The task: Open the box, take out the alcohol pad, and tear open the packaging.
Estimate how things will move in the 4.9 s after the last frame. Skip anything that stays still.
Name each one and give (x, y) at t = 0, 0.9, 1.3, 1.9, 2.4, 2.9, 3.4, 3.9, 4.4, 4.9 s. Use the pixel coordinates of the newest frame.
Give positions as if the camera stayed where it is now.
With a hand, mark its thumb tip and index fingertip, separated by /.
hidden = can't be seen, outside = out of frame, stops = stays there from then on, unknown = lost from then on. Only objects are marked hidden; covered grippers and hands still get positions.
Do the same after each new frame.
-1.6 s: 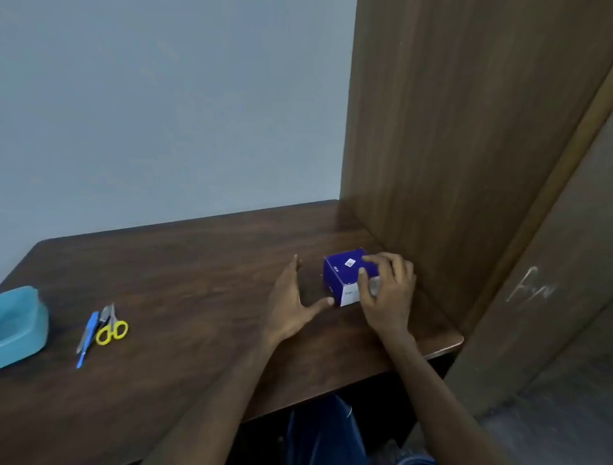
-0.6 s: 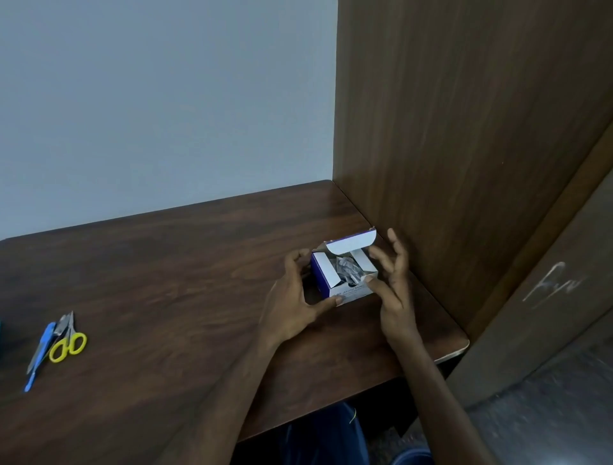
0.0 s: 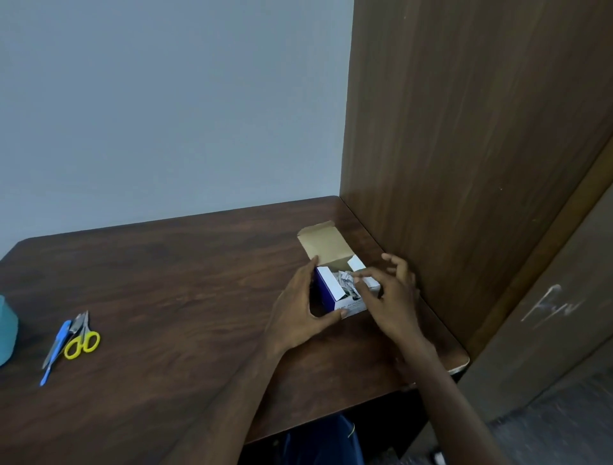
white alcohol pad wrapper: hidden hidden (355, 248) (401, 267) (396, 287) (399, 287) (400, 288) (403, 288) (319, 302) (219, 276)
left hand: (349, 311)/(317, 253) (347, 311)/(318, 256) (347, 310)/(318, 254) (345, 311)/(325, 268) (344, 310)/(321, 274) (344, 311)/(320, 270) (343, 309)/(329, 273) (346, 310)/(331, 269) (267, 283)/(257, 261) (206, 285)/(200, 277)
right hand: (354, 280)/(352, 276) (350, 273)/(351, 260) (361, 241)/(361, 247) (378, 255)/(381, 260) (371, 283)/(370, 273) (377, 283)/(373, 277) (377, 283)/(373, 277) (379, 279)/(379, 267) (285, 296)/(299, 281) (219, 253)/(206, 261)

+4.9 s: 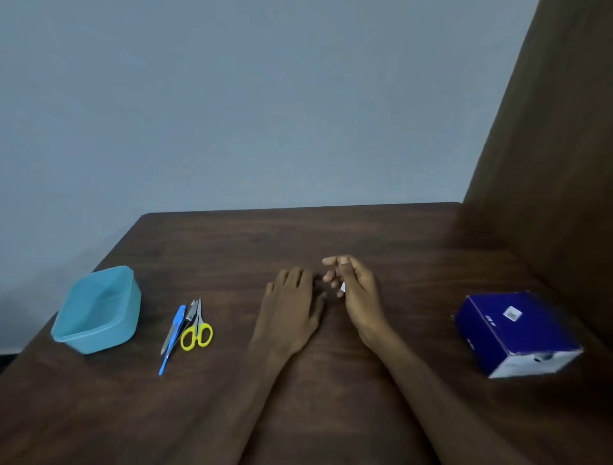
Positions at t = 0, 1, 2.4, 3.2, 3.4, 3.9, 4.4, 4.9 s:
white alcohol pad wrapper: (343, 287) (320, 266) (322, 278) (350, 278) (377, 286) (370, 290) (370, 290) (376, 286)
small white alcohol pad: hidden hidden hidden (368, 244) (384, 240) (350, 252) (356, 251) (391, 244)
left hand: (322, 292)/(314, 281) (317, 277)/(317, 264) (324, 282)/(317, 256) (342, 272)/(341, 266) (372, 277)/(364, 271) (354, 249)/(353, 249) (351, 250)/(350, 254) (379, 285)/(369, 277)
right hand: (341, 259)/(325, 265) (334, 263)/(332, 265) (329, 282)/(335, 279) (365, 250)/(370, 245) (382, 245)/(386, 245) (352, 255)/(353, 259) (355, 254)/(353, 258) (391, 244)/(396, 242)

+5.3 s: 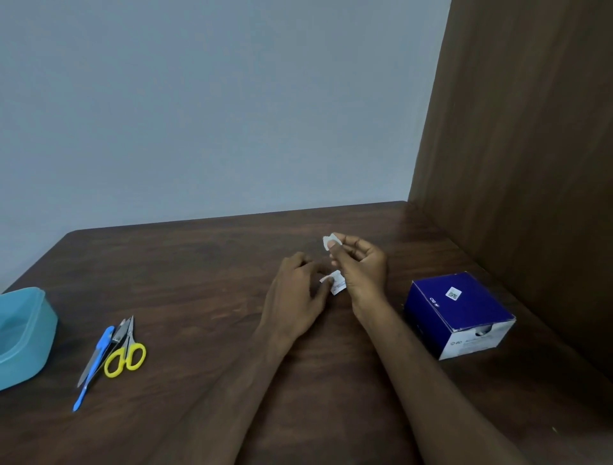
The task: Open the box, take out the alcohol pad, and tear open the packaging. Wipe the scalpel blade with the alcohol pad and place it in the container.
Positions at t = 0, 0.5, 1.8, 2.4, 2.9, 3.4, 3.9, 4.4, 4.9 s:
small white alcohol pad: (331, 242) (287, 260) (288, 279) (282, 277) (291, 265) (286, 250) (279, 248) (271, 257) (287, 245)
blue-handled scalpel with flat metal blade: (96, 355) (96, 355) (82, 358) (107, 308) (273, 272) (266, 262) (266, 262) (270, 262) (278, 254)
left hand: (327, 279)/(329, 271) (207, 307)/(205, 300) (71, 380)/(65, 376) (81, 335)/(92, 338) (252, 278)/(255, 285) (248, 271)/(252, 270) (252, 276)/(257, 278) (254, 277)/(258, 278) (250, 272)/(254, 273)
right hand: (330, 243)/(335, 237) (282, 263)/(287, 262) (281, 282)/(284, 276) (276, 281)/(278, 277) (284, 267)/(291, 254) (276, 249)/(285, 244) (273, 244)/(267, 254) (264, 256)/(269, 263) (278, 242)/(280, 251)

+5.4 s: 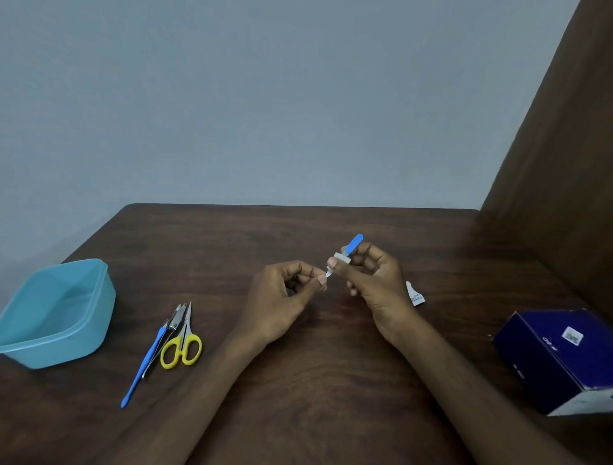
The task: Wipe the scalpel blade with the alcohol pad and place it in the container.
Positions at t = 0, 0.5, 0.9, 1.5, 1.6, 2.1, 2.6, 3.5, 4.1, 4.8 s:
small white alcohol pad: (340, 260) (339, 262) (334, 289) (334, 289) (334, 289) (334, 289) (317, 269) (338, 258) (344, 255) (351, 249)
blue-handled scalpel with flat metal blade: (345, 255) (345, 259) (338, 256) (311, 268) (313, 266) (322, 240) (333, 251) (337, 260) stops
left hand: (321, 277)/(325, 282) (317, 275)/(322, 282) (308, 270)/(314, 277) (301, 253)/(304, 257) (305, 256)/(308, 254) (306, 261)/(309, 269) (315, 270)/(319, 277) (320, 278)/(323, 282) stops
right hand: (331, 262)/(341, 252) (351, 243)/(343, 255) (338, 251)/(336, 255) (318, 282)/(319, 280) (316, 282)/(317, 277) (336, 275)/(334, 267) (326, 269)/(325, 264) (339, 256)/(345, 262) (349, 256)/(349, 258) (354, 252)/(353, 250)

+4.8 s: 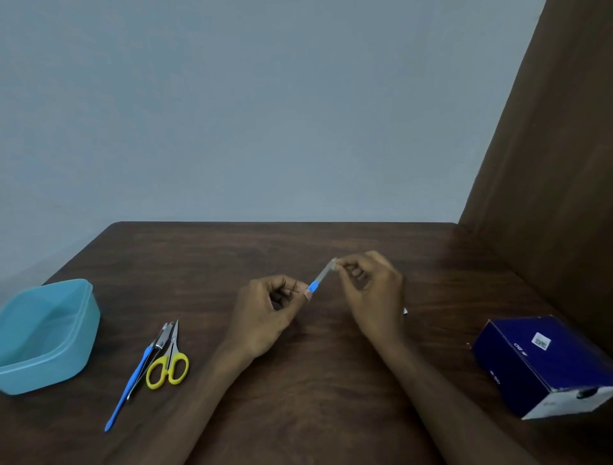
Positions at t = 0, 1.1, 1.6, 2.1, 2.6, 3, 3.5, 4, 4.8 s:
small white alcohol pad: (334, 264) (305, 287) (310, 282) (305, 294) (323, 272) (317, 274) (320, 278) (331, 266) (309, 287)
blue-handled scalpel with flat metal blade: (320, 278) (318, 272) (311, 280) (316, 273) (319, 279) (315, 282) (317, 285) (315, 283) (308, 287)
left hand: (308, 292)/(308, 293) (307, 292)/(306, 279) (304, 291)/(305, 275) (300, 289)/(306, 277) (304, 292)/(307, 279) (302, 294)/(310, 283) (310, 293)/(309, 291) (305, 292)/(306, 289) (302, 292)/(303, 291)
right hand: (337, 266)/(336, 265) (310, 285)/(313, 286) (312, 282)/(317, 280) (312, 291)/(312, 289) (329, 270)/(329, 267) (324, 278)/(324, 280) (325, 277)/(324, 278) (338, 265)/(336, 265) (321, 281)/(316, 280)

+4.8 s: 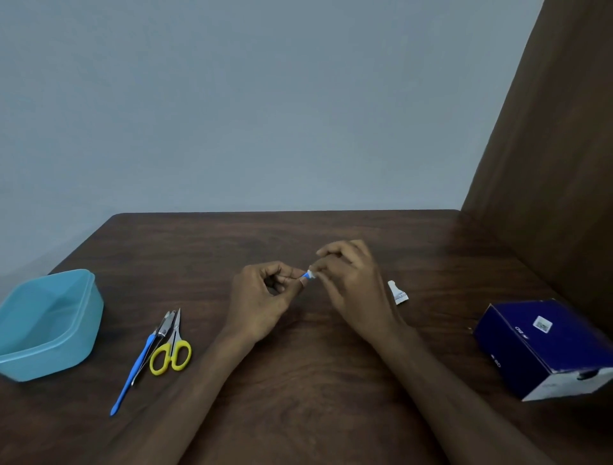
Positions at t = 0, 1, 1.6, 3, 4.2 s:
small white alcohol pad: (310, 274) (345, 244) (335, 248) (332, 255) (309, 268)
blue-handled scalpel with flat metal blade: (309, 274) (319, 266) (313, 263) (314, 267) (313, 256)
left hand: (304, 279)/(305, 279) (303, 275)/(306, 276) (299, 270)/(302, 270) (300, 272)/(303, 271) (299, 267)/(303, 266)
right hand: (322, 268)/(317, 267) (349, 246)/(352, 240) (341, 249)/(334, 253) (333, 251)/(328, 257) (315, 264)/(313, 266)

